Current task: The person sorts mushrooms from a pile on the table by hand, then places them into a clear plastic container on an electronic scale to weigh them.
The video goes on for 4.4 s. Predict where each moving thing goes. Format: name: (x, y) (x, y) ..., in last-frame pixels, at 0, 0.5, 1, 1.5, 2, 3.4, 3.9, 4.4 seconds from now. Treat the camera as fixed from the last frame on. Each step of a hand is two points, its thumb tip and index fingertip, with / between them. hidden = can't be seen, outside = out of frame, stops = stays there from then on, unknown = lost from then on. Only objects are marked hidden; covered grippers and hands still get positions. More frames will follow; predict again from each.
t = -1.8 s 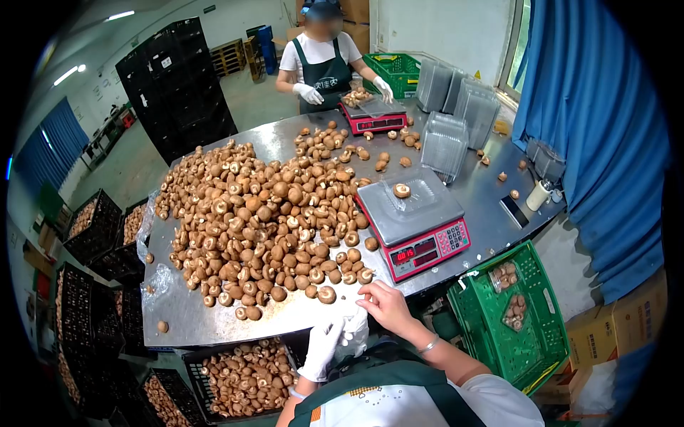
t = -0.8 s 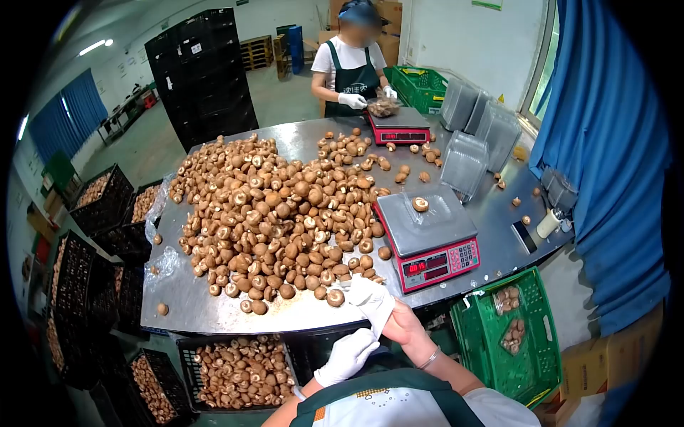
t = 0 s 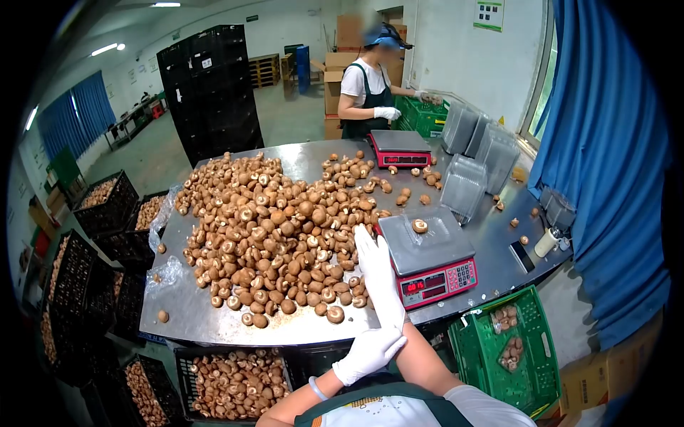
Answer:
left hand: (399, 335)/(393, 334) (381, 308)/(370, 314) (315, 304)/(338, 291) (322, 276)/(322, 253) (385, 243)/(376, 214) (90, 259)/(86, 267) (80, 313)/(70, 309) (98, 303)/(84, 295)
right hand: (370, 254)/(358, 232) (347, 270)/(332, 266) (369, 271)/(340, 268) (337, 286)/(317, 293) (366, 280)/(352, 289) (284, 321)/(277, 321) (273, 320)/(266, 316) (264, 270)/(262, 259)

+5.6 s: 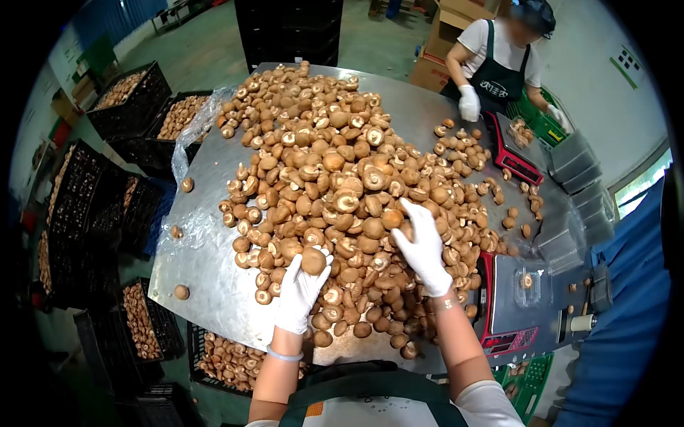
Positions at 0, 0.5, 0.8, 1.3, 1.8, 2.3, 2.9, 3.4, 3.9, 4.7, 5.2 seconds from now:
handful of brown mushrooms: (313, 260) (344, 256) (354, 259) (371, 264) (430, 284) (545, 271) hidden hidden hidden hidden hidden
handful of brown mushrooms: (392, 219) (436, 248) (452, 269) (454, 284) (456, 298) (551, 281) (529, 289) stops
handful of brown mushrooms: hidden hidden hidden hidden hidden hidden hidden hidden hidden (359, 201) (374, 240)
left hand: (295, 255)/(315, 248) (355, 253)/(354, 246) (379, 244)/(378, 218) (364, 252)/(377, 244) (427, 270)/(436, 260) (546, 269)/(546, 258) (474, 335)/(477, 323) (292, 359)/(287, 351) (265, 287)/(246, 273) (292, 280)/(282, 266) (244, 261)/(228, 247)
right hand: (395, 231)/(402, 207) (435, 238)/(432, 216) (449, 262)/(449, 251) (414, 295)/(416, 275) (483, 294)/(466, 277) (571, 278)/(567, 267) (541, 284)/(538, 278) (359, 324)/(357, 304) (294, 268)/(292, 242) (352, 207)/(349, 183) (373, 234)/(372, 215)

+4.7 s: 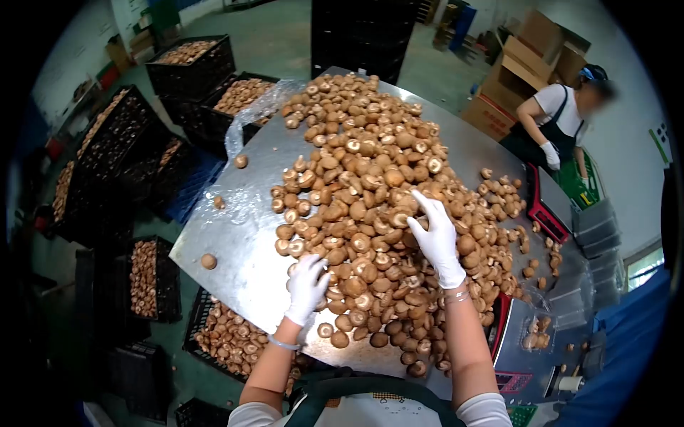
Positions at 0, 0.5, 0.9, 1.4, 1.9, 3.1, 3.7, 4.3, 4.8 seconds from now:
handful of brown mushrooms: (417, 219) (422, 256) (405, 297) (363, 314) (357, 320) (356, 339) (360, 349) (384, 356) (531, 353)
brown mushroom with pale stem: hidden (282, 246) (284, 245) (276, 242) (273, 361) hidden hidden hidden hidden
round brown mushroom: (208, 260) (208, 260) (208, 260) (208, 260) (208, 260) (264, 278) hidden hidden hidden
handful of brown mushrooms: hidden hidden hidden hidden hidden hidden (312, 282) (354, 301) (501, 332)
left hand: (329, 277)/(323, 261) (285, 248)/(273, 231) (280, 236)/(277, 222) (265, 248)/(279, 240) (239, 290)/(250, 281) (262, 280)/(266, 276) (316, 287)/(312, 269) (346, 289)/(361, 276) (506, 320)/(509, 310)
right hand: (409, 222)/(412, 200) (424, 251)/(425, 233) (422, 282)/(401, 269) (380, 291)/(355, 289) (373, 295)/(349, 296) (368, 319)/(346, 318) (370, 329)/(348, 327) (393, 344)/(376, 334) (546, 347)/(539, 333)

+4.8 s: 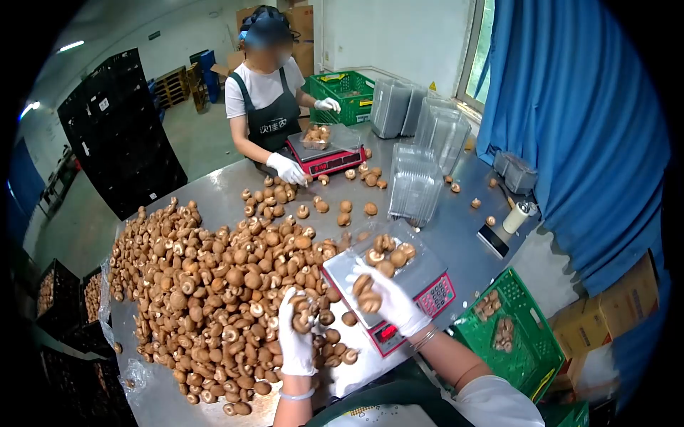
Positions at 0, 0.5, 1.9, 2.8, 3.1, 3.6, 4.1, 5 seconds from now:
handful of brown mushrooms: (367, 294) (405, 258) hidden hidden hidden hidden hidden hidden
handful of brown mushrooms: (302, 314) (381, 267) hidden hidden hidden hidden hidden hidden
brown mushroom: hidden hidden hidden (205, 400) (205, 415) hidden hidden hidden
brown mushroom: hidden hidden hidden hidden (214, 403) (201, 377) (197, 383) (247, 384)
brown mushroom: hidden hidden hidden hidden hidden hidden (197, 385) (186, 414)
left hand: (289, 305)/(292, 291) (385, 267)/(374, 255) (370, 297)/(367, 285) (211, 402)/(198, 400) (207, 416)/(202, 412) outside (196, 390)/(196, 385) (178, 411)/(176, 402)
right hand: (374, 274)/(355, 271) (404, 247)/(399, 245) (386, 264)/(376, 260) (220, 397)/(213, 390) (217, 406)/(206, 398) (209, 380)/(191, 367) (206, 386)/(189, 371) (234, 374)/(231, 381)

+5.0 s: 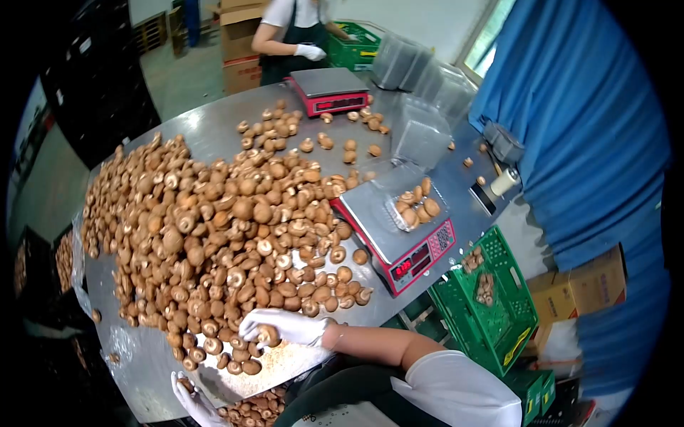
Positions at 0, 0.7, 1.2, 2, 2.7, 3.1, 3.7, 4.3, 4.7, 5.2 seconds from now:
clear plastic clamshell container: (415, 206) (415, 206) (415, 206) (415, 206) (415, 206) (415, 206) (401, 211) (397, 215) (466, 219) (515, 297)
brown mushroom: (267, 335) (425, 192) hidden hidden hidden hidden hidden hidden hidden hidden
brown mushroom: (186, 385) (413, 196) hidden hidden hidden hidden hidden hidden hidden hidden
small brown mushroom: hidden hidden (332, 262) (394, 194) hidden hidden hidden hidden hidden hidden
brown mushroom with pale stem: hidden hidden hidden hidden hidden (404, 218) (374, 264) (371, 267) (431, 265) (442, 271)
left hand: (177, 383)/(172, 372) (418, 202)/(408, 184) (342, 262)/(327, 252) (403, 201)/(392, 193) (407, 224)/(406, 208) (419, 215)/(412, 198) (383, 234)/(385, 232) (397, 240)/(395, 237) (457, 246)/(457, 240) (469, 254)/(468, 252)
right hand: (252, 325)/(246, 334) (425, 200)/(421, 180) (446, 197)/(441, 185) (455, 214)/(451, 203) (462, 195)/(454, 188) (458, 195)/(450, 187) (433, 163)/(422, 160) (440, 215)/(437, 222) (500, 229)/(498, 230) (523, 297)/(524, 297)

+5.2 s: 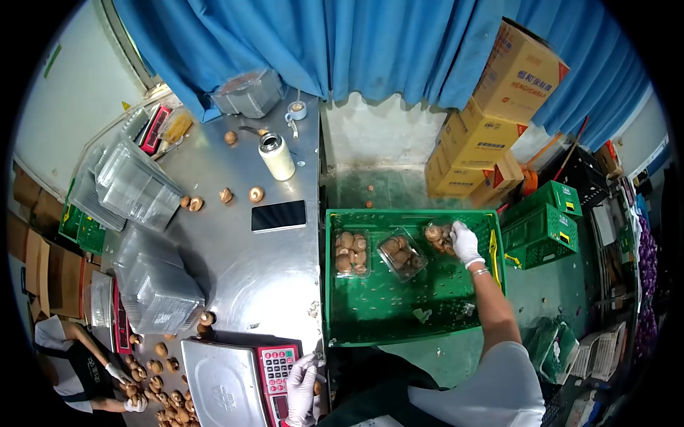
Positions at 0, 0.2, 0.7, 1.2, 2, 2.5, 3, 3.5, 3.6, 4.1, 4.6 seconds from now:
clear plastic clamshell container: (440, 238) (421, 249) hidden hidden hidden hidden hidden hidden hidden hidden hidden
clear plastic clamshell container: hidden hidden (143, 313) (157, 308) (230, 409) stops
brown mushroom with pale stem: (316, 388) (313, 390) (295, 425) outside outside (231, 426) stops
left hand: (313, 367)/(312, 356) (309, 369)/(308, 358) (268, 426)/(265, 414) outside outside outside outside outside outside outside outside
right hand: (450, 233)/(452, 231) (436, 234)/(439, 230) (217, 291)/(202, 283) (170, 301)/(171, 293) (264, 413)/(258, 410) (239, 424)/(226, 426) outside outside outside outside outside

